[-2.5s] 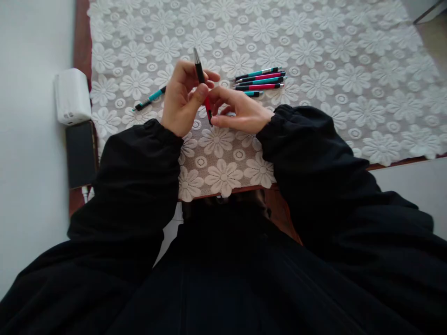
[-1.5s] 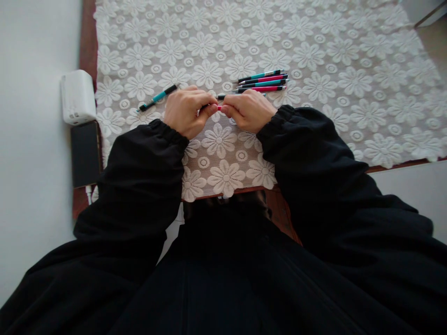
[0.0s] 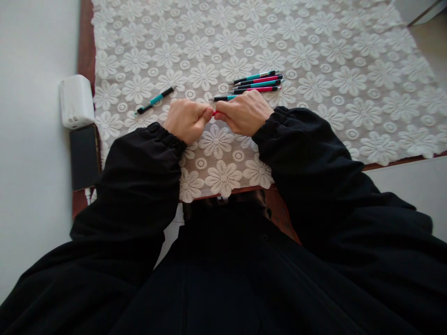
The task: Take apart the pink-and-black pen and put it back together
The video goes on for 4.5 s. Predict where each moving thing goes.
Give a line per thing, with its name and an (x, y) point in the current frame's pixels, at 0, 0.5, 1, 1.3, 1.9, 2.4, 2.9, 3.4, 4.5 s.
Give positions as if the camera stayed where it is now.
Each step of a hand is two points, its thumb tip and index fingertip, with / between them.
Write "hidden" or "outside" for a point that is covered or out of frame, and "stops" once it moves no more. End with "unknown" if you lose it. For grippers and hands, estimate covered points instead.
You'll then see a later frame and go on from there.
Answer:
pink pen barrel: (217, 114) (215, 110) (219, 109) (215, 111) (222, 112) (221, 111) (223, 114) (223, 113) (229, 107)
left hand: (212, 112)/(201, 128) (211, 105)/(209, 118) (209, 107)/(206, 121) (209, 107)/(207, 122) (211, 108)/(209, 121) (213, 110)/(211, 121) (214, 109)/(209, 121) (214, 109)/(211, 121) (210, 109)/(216, 107)
right hand: (215, 116)/(221, 115) (215, 110)/(216, 112) (215, 112)/(217, 111) (216, 110)/(218, 112) (217, 116)/(215, 111) (216, 115)/(217, 116) (216, 120)/(215, 116) (217, 117)/(215, 117) (218, 111)/(217, 106)

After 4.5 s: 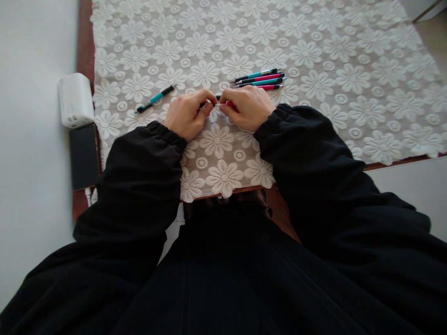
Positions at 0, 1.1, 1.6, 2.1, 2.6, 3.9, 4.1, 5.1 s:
right hand: (219, 110)/(218, 105) (220, 110)/(217, 110) (219, 108)/(220, 109) (220, 106)/(227, 108) (219, 110)/(220, 108) (221, 103)/(223, 111) (219, 103)/(223, 112) (218, 104)/(223, 108)

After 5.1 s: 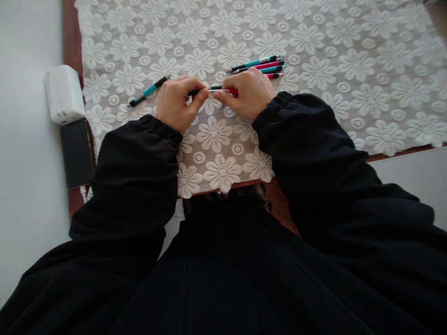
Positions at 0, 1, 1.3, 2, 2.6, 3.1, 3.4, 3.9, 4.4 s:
pink pen barrel: (233, 92) (235, 86) (236, 86) (235, 90) (235, 91) (235, 90) (236, 90) (233, 96) (232, 102)
black pen grip with silver tip: (193, 93) (184, 87) (185, 87) (188, 91) (189, 92) (188, 91) (188, 91) (189, 94) (193, 97)
thin white ink refill: (217, 90) (211, 83) (211, 83) (212, 89) (212, 89) (212, 90) (212, 89) (215, 93) (219, 97)
left hand: (211, 93)/(207, 100) (200, 84)/(203, 90) (201, 84)/(203, 91) (202, 91)/(203, 97) (204, 91)/(204, 98) (205, 90)/(202, 96) (204, 89)/(203, 97) (203, 96)/(202, 95) (208, 99)/(204, 98)
right hand: (214, 96)/(220, 101) (217, 82)/(224, 97) (217, 83)/(225, 96) (218, 90)/(226, 100) (217, 88)/(222, 99) (216, 89)/(222, 99) (217, 87)/(223, 100) (216, 101)/(223, 103) (214, 102)/(216, 105)

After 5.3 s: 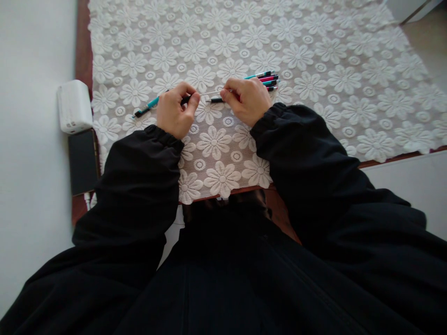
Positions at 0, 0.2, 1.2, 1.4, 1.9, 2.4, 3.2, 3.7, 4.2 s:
pink pen barrel: hidden hidden (236, 100) (236, 100) (231, 110) (229, 109) (228, 109) stops
black pen grip with silver tip: (185, 100) (185, 99) (188, 101) (188, 102) (197, 110) stops
thin white ink refill: (218, 94) (215, 94) (217, 96) (218, 97) (219, 108) (214, 109) stops
left hand: (201, 94)/(197, 100) (200, 94)/(201, 98) (205, 97)/(200, 102) (205, 100)/(207, 103) (210, 111)/(208, 112) (211, 112)/(211, 113) stops
right hand: (219, 92)/(222, 101) (220, 94)/(221, 104) (216, 98)/(221, 107) (217, 100)/(226, 109) (214, 113)/(220, 116) (214, 112)/(218, 116) (218, 111)/(213, 112) (216, 116)/(212, 110) (221, 116)/(212, 110)

